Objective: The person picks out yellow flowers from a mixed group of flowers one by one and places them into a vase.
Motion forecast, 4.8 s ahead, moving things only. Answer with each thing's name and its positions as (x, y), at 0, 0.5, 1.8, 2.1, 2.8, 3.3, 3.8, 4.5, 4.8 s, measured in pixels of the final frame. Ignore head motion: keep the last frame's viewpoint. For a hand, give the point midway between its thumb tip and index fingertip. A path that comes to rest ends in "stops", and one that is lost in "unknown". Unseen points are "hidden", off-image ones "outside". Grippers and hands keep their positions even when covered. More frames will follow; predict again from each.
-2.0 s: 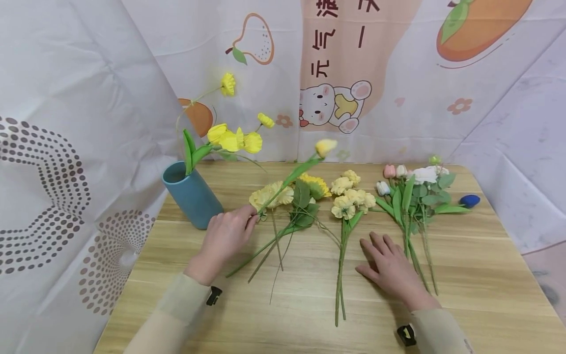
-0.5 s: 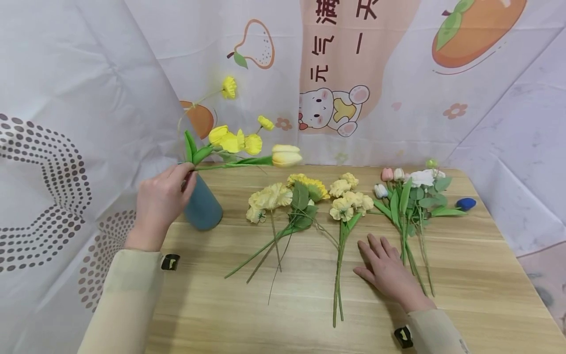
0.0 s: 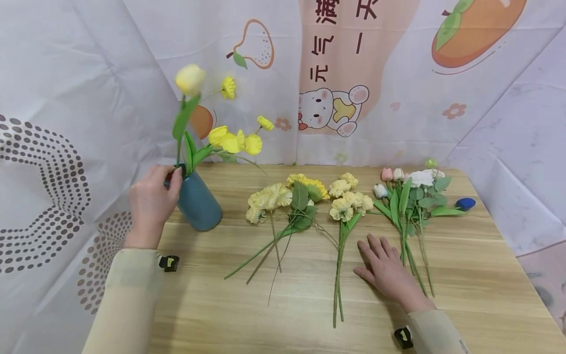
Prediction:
pale yellow tulip: (184, 113) (172, 140) stops
pale yellow ruffled flower: (271, 199) (271, 199) (271, 199) (271, 199) (271, 199) (272, 199) (268, 182) (297, 189) (279, 180)
left hand: (178, 170) (166, 169) (235, 201) (259, 214) (276, 225) (279, 229) (273, 216) (262, 204) (249, 192)

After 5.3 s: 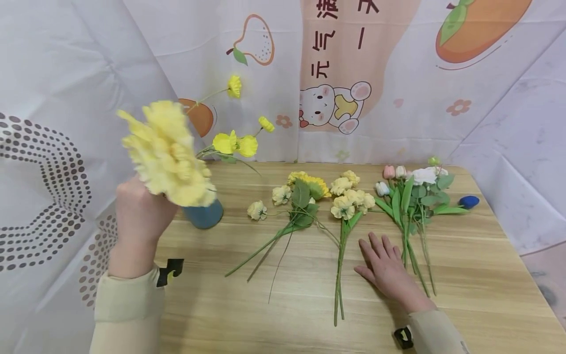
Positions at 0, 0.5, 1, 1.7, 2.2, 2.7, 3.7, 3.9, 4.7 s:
pale yellow ruffled flower: (166, 157) (87, 147) (133, 132) (153, 152) stops
yellow rose spray: (346, 206) (346, 206) (346, 206) (346, 206) (346, 206) (346, 206) (346, 206) (344, 202) (334, 164)
left hand: (173, 171) (140, 152) (157, 158) (195, 185) (246, 196) (285, 217) (336, 281) (332, 276) (323, 248)

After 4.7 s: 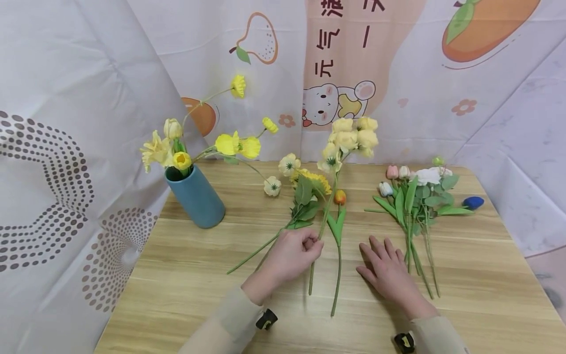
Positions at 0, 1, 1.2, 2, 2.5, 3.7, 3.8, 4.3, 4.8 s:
yellow rose spray: (338, 164) (364, 164) (354, 160) (288, 150) (283, 179) (257, 128) (257, 125) (217, 97) (202, 112)
left hand: (326, 249) (268, 203) (253, 197) (206, 172) (202, 171) (202, 167) (202, 166) (191, 168) (194, 172)

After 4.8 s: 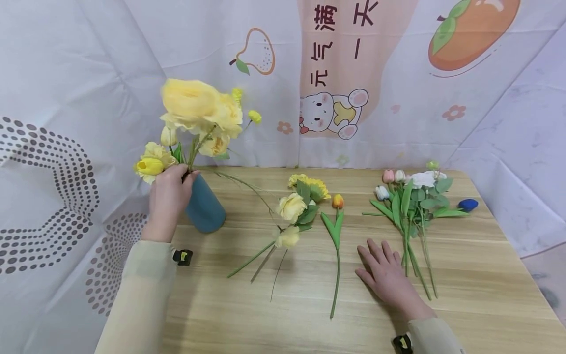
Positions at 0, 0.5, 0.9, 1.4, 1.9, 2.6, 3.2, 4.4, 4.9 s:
yellow rose spray: (203, 120) (237, 143) (212, 121) (227, 137) (212, 135) (185, 131) stops
sunflower: (308, 196) (308, 196) (308, 196) (308, 196) (308, 196) (308, 196) (308, 196) (312, 193) (332, 192)
left hand: (195, 177) (205, 174) (202, 169) (203, 167) (195, 175) (234, 201) (286, 225) (291, 225) (304, 225)

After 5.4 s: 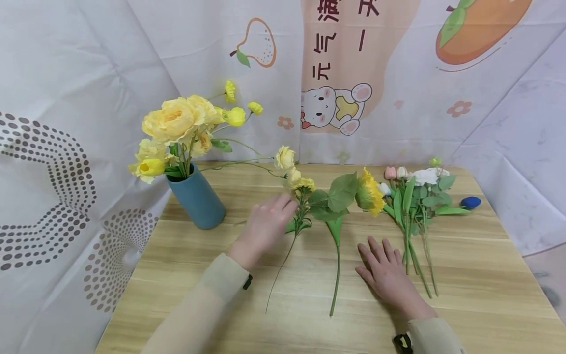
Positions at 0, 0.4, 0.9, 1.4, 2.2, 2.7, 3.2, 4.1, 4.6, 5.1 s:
sunflower: (347, 195) (311, 193) (298, 191) (246, 153) (199, 137) (194, 138) stops
left hand: (295, 207) (258, 185) (234, 177) (207, 166) (191, 170) (189, 173) (217, 191) (298, 237) (297, 237) (288, 228)

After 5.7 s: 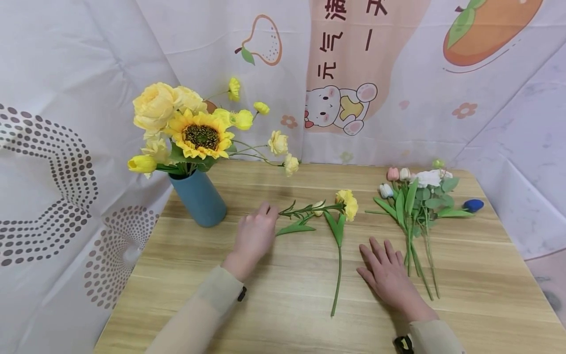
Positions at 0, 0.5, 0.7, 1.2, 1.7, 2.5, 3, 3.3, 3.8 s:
yellow carnation: (318, 208) (317, 203) (313, 195) (291, 158) (253, 103) (223, 104) (216, 119) stops
left hand: (278, 215) (271, 208) (267, 199) (243, 172) (219, 151) (196, 151) (194, 169) (208, 180) (273, 220)

